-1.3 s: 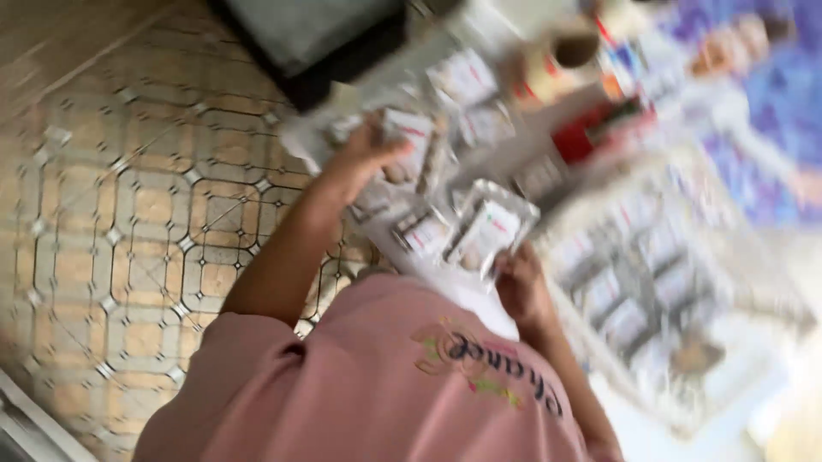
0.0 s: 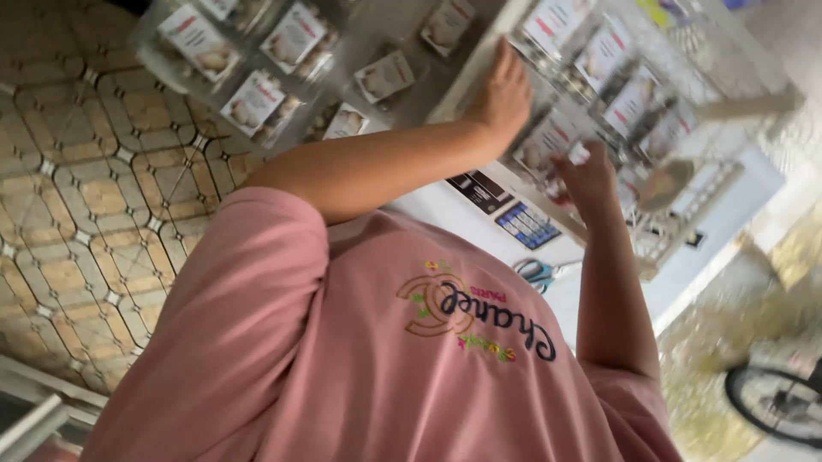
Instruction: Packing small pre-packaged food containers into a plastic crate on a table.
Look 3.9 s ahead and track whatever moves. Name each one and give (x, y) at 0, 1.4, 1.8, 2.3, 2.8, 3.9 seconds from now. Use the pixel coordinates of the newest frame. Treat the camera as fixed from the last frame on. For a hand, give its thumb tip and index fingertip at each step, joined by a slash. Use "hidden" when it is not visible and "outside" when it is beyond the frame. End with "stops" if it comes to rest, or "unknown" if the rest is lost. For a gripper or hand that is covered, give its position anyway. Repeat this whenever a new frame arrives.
clear labelled garlic box: (550, 144) hidden hidden hidden (529, 151) (529, 151)
clear labelled garlic box: (195, 41) (197, 44) (195, 53) (147, 40) outside hidden
clear labelled garlic box: (342, 124) (314, 142) (305, 146) (270, 122) (480, 89) (571, 189)
left hand: (485, 129)/(523, 76) (174, 54)/(166, 67) (169, 62)/(157, 72) (98, 48)/(117, 50) outside unknown
right hand: (556, 156)/(582, 151) (285, 108)/(307, 109) (289, 103)/(299, 105) (299, 95)/(315, 97) (518, 67)/(516, 43) (591, 180)/(612, 178)

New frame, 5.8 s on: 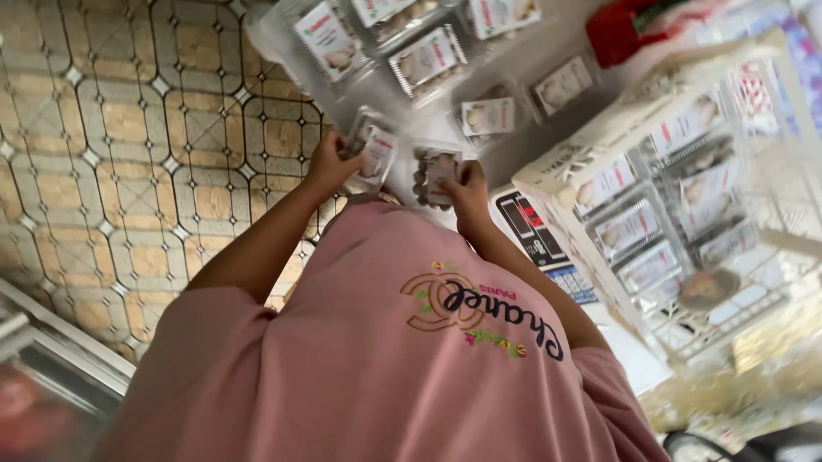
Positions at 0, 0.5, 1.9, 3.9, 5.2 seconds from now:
clear labelled garlic box: (372, 151) (406, 147) (750, 267) (730, 216) (730, 216)
clear labelled garlic box: (437, 176) (742, 269) (703, 174) stops
clear labelled garlic box: (505, 13) (505, 13) (505, 13) (560, 54) (719, 230)
left hand: (362, 161)/(348, 146) (393, 161)/(407, 135) (678, 286)/(698, 257) (579, 54)/(566, 8) (721, 228)/(758, 192)
right hand: (441, 181)/(456, 173) (740, 276)/(783, 258) (765, 267)/(783, 268) (777, 383)/(808, 391) (717, 410)/(735, 420)

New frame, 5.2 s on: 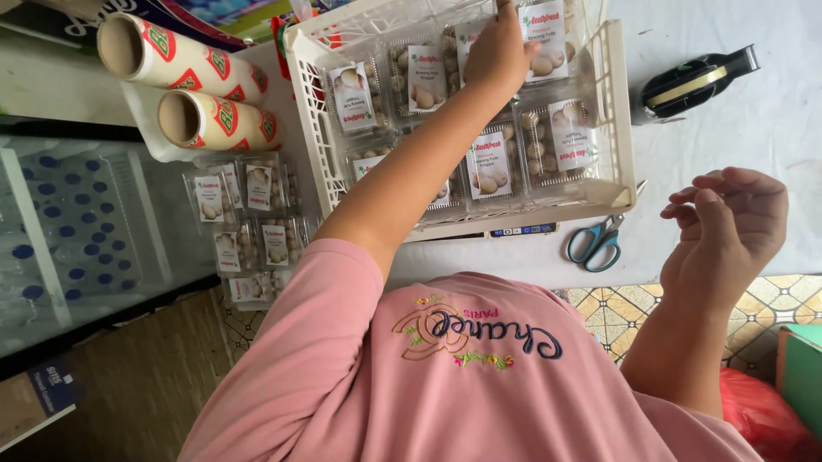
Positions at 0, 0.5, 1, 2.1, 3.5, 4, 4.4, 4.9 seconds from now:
clear labelled garlic box: (545, 41) (543, 50) (560, 54) stops
clear labelled garlic box: (209, 195) (209, 195) hidden (228, 192) (385, 98) stops
clear labelled garlic box: hidden hidden hidden (270, 193) (391, 186) (401, 173) (395, 182) (395, 182)
clear labelled garlic box: hidden hidden hidden hidden (210, 230) (219, 239) (227, 247) (239, 259)
left hand: (537, 43)/outside (555, 67)/(529, 14) (261, 222)/(252, 203) (226, 204)/(207, 210) (255, 198)/(245, 192) unknown
right hand: (701, 195)/(729, 184) (710, 214)/(735, 197) (518, 253)/(530, 219) (273, 209)/(288, 200) (406, 179)/(415, 166) (424, 175)/(443, 138) (442, 163)/(428, 160) (309, 278)/(311, 218)

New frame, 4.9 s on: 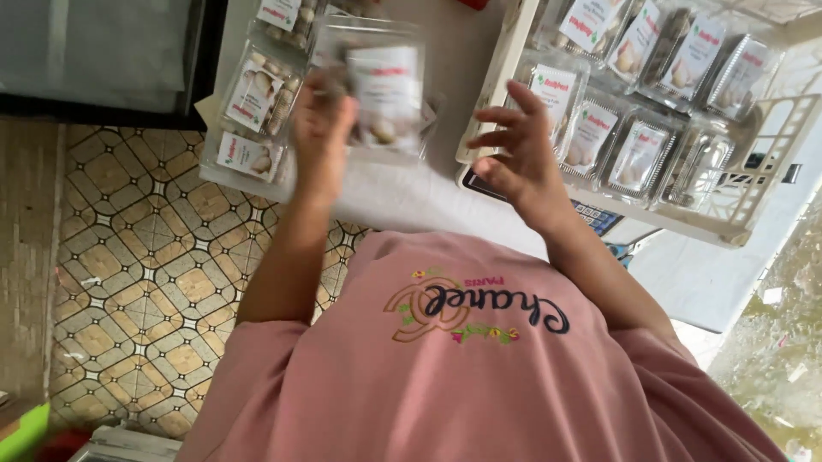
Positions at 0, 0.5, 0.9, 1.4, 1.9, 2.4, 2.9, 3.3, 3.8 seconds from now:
clear labelled garlic box: (379, 92) (647, 125) (610, 130) stops
clear labelled garlic box: (259, 94) (266, 87) (270, 83) (268, 111) (385, 164) (493, 148) (542, 131) (734, 105) (676, 150)
clear labelled garlic box: (248, 157) (248, 157) (248, 157) (248, 157) (248, 157) (265, 154) (255, 171) (223, 173) (455, 49)
left hand: (351, 103)/(336, 75) (293, 81)/(270, 58) (294, 94)/(247, 62) (290, 100)/(256, 74) (362, 130)/(347, 94) (257, 151)/(243, 173) (249, 168)/(242, 180) (222, 170)/(202, 177) (446, 54)/(434, 41)
right hand: (486, 161)/(513, 92) (660, 135)/(673, 109) (633, 137)/(644, 120) (600, 109)/(616, 88) (426, 153)/(419, 123) (531, 147)/(525, 96) (586, 135)/(582, 88) (747, 119)/(774, 103) (693, 143)/(699, 139)

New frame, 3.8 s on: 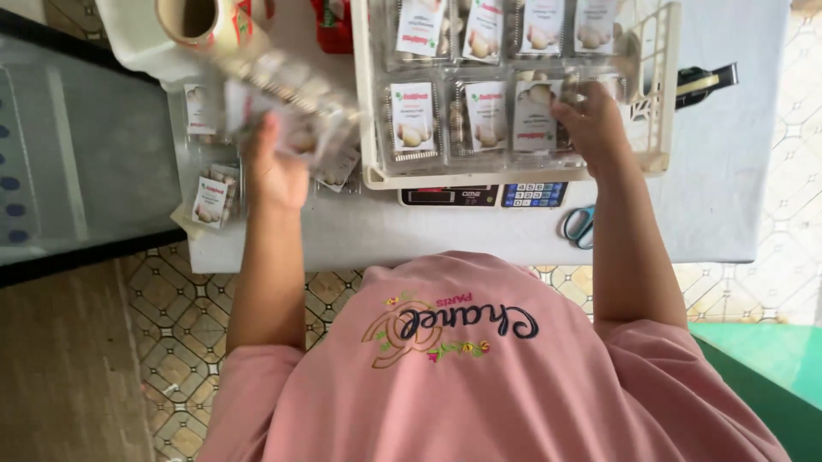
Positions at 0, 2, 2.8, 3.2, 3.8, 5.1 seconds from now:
clear labelled garlic box: (542, 113) (529, 138) stops
clear labelled garlic box: (289, 113) (595, 127) (588, 136) stops
clear labelled garlic box: (213, 199) (213, 199) (213, 199) (212, 204) (238, 233) (243, 242)
clear labelled garlic box: (264, 196) (264, 196) (264, 196) (264, 196) (280, 225) (540, 4)
left hand: (276, 121)/(268, 114) (522, 68)/(517, 14) (198, 161)/(156, 168) (197, 185)/(157, 180) (249, 227)/(211, 220) (218, 239)/(236, 220)
right hand: (556, 101)/(569, 93) (609, 146)/(638, 120) (454, 160)/(458, 109) (275, 240)/(282, 211) (281, 241)/(296, 230) (537, 25)/(561, 11)

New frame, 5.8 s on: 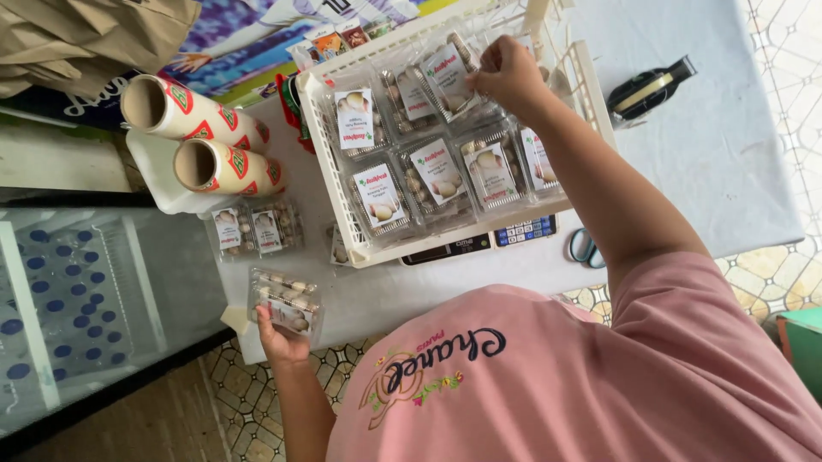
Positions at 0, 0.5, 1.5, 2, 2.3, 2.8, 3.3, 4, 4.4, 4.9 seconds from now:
clear labelled garlic box: (285, 304) (275, 313) (435, 193) (377, 203) (371, 204) (378, 204) stops
clear labelled garlic box: (452, 76) (525, 54) (524, 70) (524, 70) (524, 70) hidden hidden hidden hidden hidden
clear labelled garlic box: (230, 230) (230, 230) (230, 230) (230, 230) (230, 230) (231, 230) (233, 230) (233, 273) (234, 308) (231, 321)
clear labelled garlic box: (271, 230) (271, 230) (271, 230) (271, 230) (271, 230) (271, 230) (273, 235) (273, 238) (256, 265) (507, 168)
left hand: (257, 307)/(277, 290) (247, 323)/(263, 293) (424, 179)/(405, 155) (369, 182)/(339, 161) (371, 175)/(329, 160) (265, 243)/(248, 235) (235, 228)/(213, 234) (224, 271)/(237, 264) (221, 320)/(238, 306) (207, 343)/(206, 300)
right hand: (470, 83)/(486, 70) (545, 56)/(562, 56) (463, 160)/(461, 145) (470, 188)/(462, 162) (443, 203)/(448, 157) (318, 238)/(287, 207) (274, 237)/(302, 205) (272, 247)/(287, 222) (256, 269)/(276, 233) (512, 172)/(527, 132)

